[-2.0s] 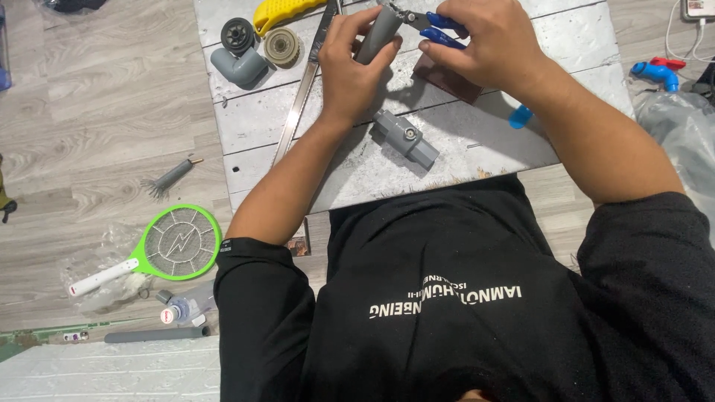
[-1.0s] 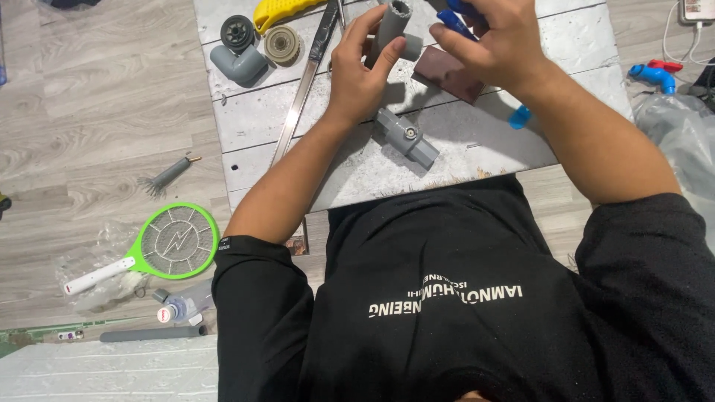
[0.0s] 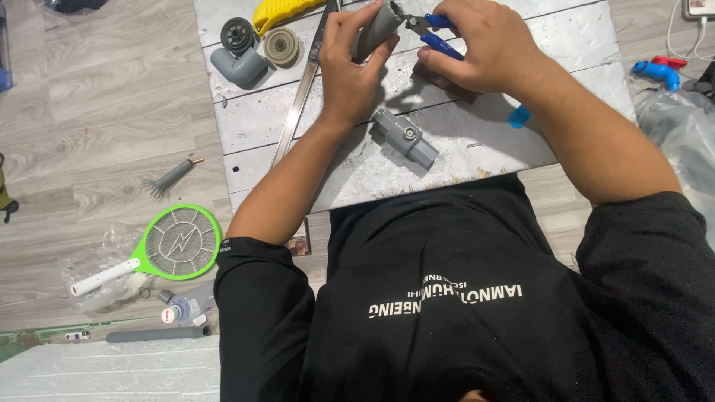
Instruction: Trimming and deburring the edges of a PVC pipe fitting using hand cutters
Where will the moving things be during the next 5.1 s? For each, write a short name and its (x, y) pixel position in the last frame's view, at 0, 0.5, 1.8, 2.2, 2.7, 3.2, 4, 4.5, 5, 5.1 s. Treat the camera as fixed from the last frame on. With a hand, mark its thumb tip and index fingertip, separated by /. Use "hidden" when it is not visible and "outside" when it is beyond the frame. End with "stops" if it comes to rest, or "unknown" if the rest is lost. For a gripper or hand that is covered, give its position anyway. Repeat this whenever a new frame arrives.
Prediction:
left hand: (396, 40)/(382, 6) (396, 40)/(383, 7) (403, 44)/(389, 11) (400, 47)/(392, 11) (399, 46)/(391, 11) (399, 45)/(389, 11) (394, 43)/(381, 11) (393, 45)/(384, 18) stops
right hand: (420, 55)/(437, 23) (421, 52)/(441, 23) (421, 60)/(433, 34) (420, 71)/(440, 38) (418, 66)/(446, 44) (416, 64)/(447, 48) (421, 45)/(443, 30) (424, 62)/(442, 15) (419, 70)/(430, 27) (418, 70)/(428, 30)

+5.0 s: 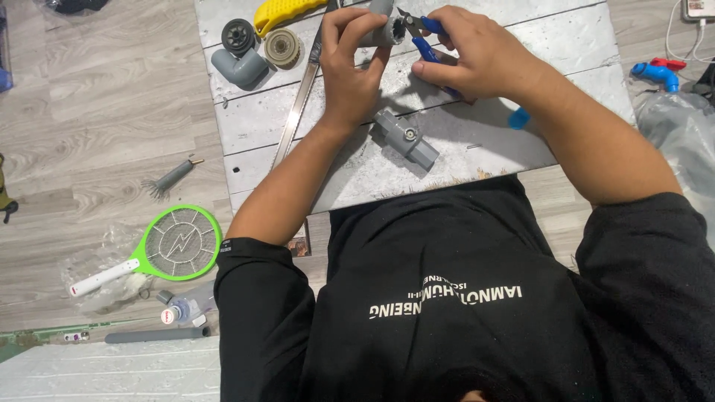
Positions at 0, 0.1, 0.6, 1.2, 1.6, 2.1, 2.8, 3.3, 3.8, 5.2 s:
blue-handled cutters: (423, 37) (423, 37) (421, 41) (424, 39) (428, 29) (426, 31) (427, 29) (429, 18) (432, 20) (435, 25)
left hand: (389, 47)/(384, 21) (387, 48)/(384, 22) (382, 51)/(388, 28) (377, 58)/(382, 34) (397, 50)/(383, 24) (400, 47)/(386, 8) (397, 46)/(388, 8) (394, 43)/(382, 9) (394, 45)/(382, 13) (393, 49)/(383, 12)
right hand: (418, 70)/(429, 27) (417, 70)/(427, 30) (415, 74)/(432, 52) (418, 64)/(434, 45) (418, 53)/(432, 27) (417, 57)/(427, 14) (422, 56)/(436, 7) (422, 40)/outside (429, 42)/outside (427, 50)/(428, 9)

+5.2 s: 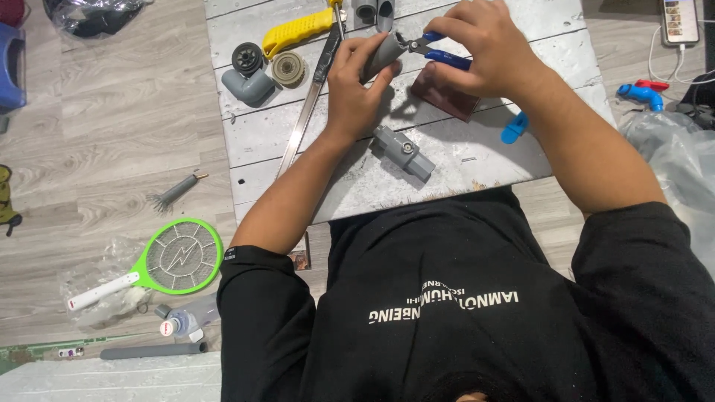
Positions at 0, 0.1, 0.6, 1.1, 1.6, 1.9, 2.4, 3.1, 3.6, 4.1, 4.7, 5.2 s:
grey PVC tee fitting: (383, 56) (383, 54) (381, 54) (385, 57) (384, 57) (384, 56) (386, 52) (384, 44) (373, 81) (342, 85) stops
blue-handled cutters: (436, 48) (435, 48) (436, 48) (432, 58) (431, 63) (434, 62) (442, 55) (441, 46) outside outside outside outside
left hand: (396, 69)/(388, 35) (393, 68)/(386, 33) (388, 68)/(382, 33) (386, 67)/(388, 36) (387, 68)/(388, 36) (391, 69)/(390, 35) (399, 67)/(392, 31) (397, 58)/(389, 23) (375, 65)/(367, 45) (307, 255)/(312, 259) (332, 321)/(329, 324) (347, 301)/(344, 302)
right hand: (428, 70)/(430, 33) (428, 73)/(428, 32) (429, 72)/(431, 26) (433, 77)/(430, 22) (428, 76)/(439, 48) (434, 77)/(445, 58) (442, 70)/(443, 41) (442, 59)/(452, 28) outside outside outside outside

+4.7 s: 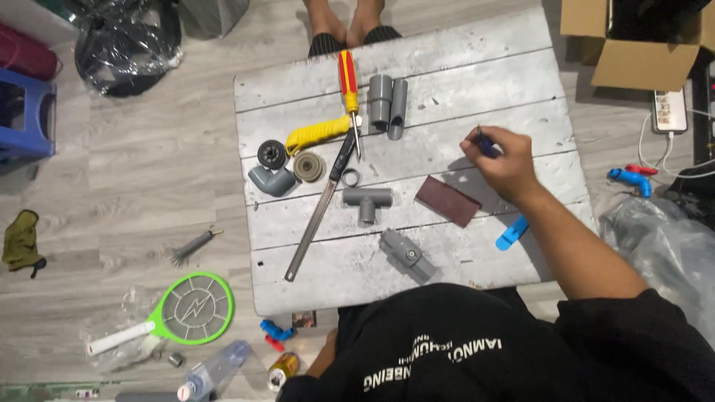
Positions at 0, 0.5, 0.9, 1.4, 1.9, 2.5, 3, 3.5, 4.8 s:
grey PVC tee fitting: (368, 201) (368, 201) (368, 201) (368, 201) (368, 201) (368, 201) (368, 201) (368, 201) (365, 171)
blue-handled cutters: (484, 143) (485, 128) (473, 127) (457, 136) (482, 140) (477, 132) (476, 116) (456, 112) (425, 141)
left hand: (335, 347)/(333, 349) (348, 324)/(345, 324) (357, 322)/(354, 325) (352, 314)/(349, 311) (355, 309)/(355, 315) (323, 321)/(323, 314) (242, 309)/(241, 313) (385, 184)/(382, 171) (378, 176)/(365, 154)
right hand: (464, 143)/(468, 139) (462, 136)/(468, 139) (454, 133)/(459, 134) (441, 145)/(449, 148) (461, 146)/(469, 148) (461, 142)/(469, 147) (461, 121)/(466, 126) (450, 122)/(452, 131) (417, 153)/(414, 125)

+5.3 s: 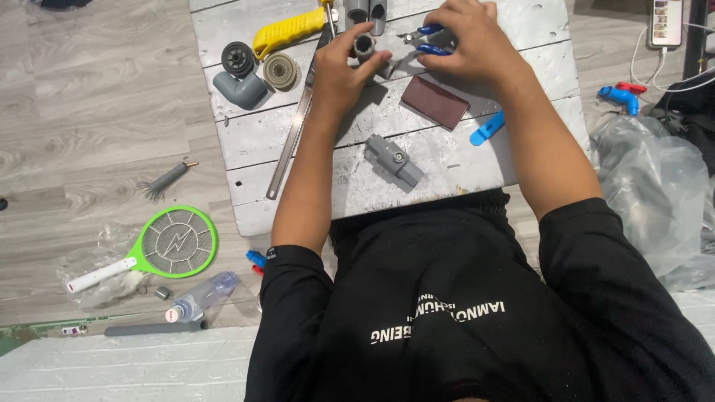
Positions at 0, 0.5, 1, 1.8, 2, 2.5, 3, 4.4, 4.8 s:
grey PVC tee fitting: (368, 51) (352, 50) (361, 53) (361, 69) (359, 70) (356, 69) (358, 72) (354, 76) (353, 76)
blue-handled cutters: (427, 40) (411, 49) (401, 51) (403, 62) (400, 62) (400, 62) (403, 64) (399, 65) (399, 69)
left hand: (388, 56)/(373, 24) (339, 25)/(342, 29) (337, 24)/(352, 29) (338, 25)/(356, 47) (337, 26)/(355, 47) (329, 25)/(352, 47) (338, 31)/(357, 50) (336, 32)/(359, 51) (334, 34)/(355, 48)
right hand: (422, 62)/(427, 27) (417, 74)/(419, 26) (409, 67)/(406, 19) (415, 77)/(403, 30) (413, 79)/(404, 37) (414, 77)/(404, 48) (425, 73)/(407, 49) (418, 72)/(397, 47) (409, 86)/(393, 45)

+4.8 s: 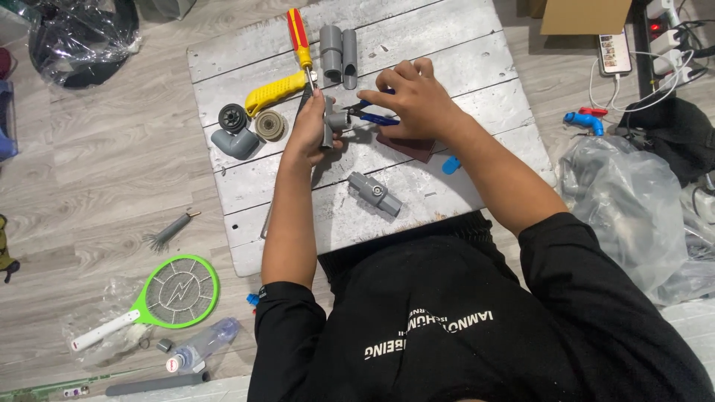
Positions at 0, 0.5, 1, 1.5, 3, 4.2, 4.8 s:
grey PVC tee fitting: (333, 121) (333, 120) (311, 101) (249, 234) (286, 82) (266, 68) (270, 61)
blue-handled cutters: (371, 113) (374, 111) (393, 90) (536, 152) (476, 3) outside outside
low white plank table: (364, 130) (364, 130) (364, 130) (369, 126) (332, 23) (324, 5) outside
left hand: (314, 89)/(334, 98) (314, 87)/(340, 95) (318, 90)/(309, 77) (233, 222)/(231, 219) (301, 76)/(280, 68) (272, 66)/(256, 46) (279, 69)/(265, 44)
right hand: (381, 126)/(363, 95) (381, 126)/(366, 94) (400, 99)/(389, 79) (529, 164)/(545, 133) (473, 21)/outside outside outside

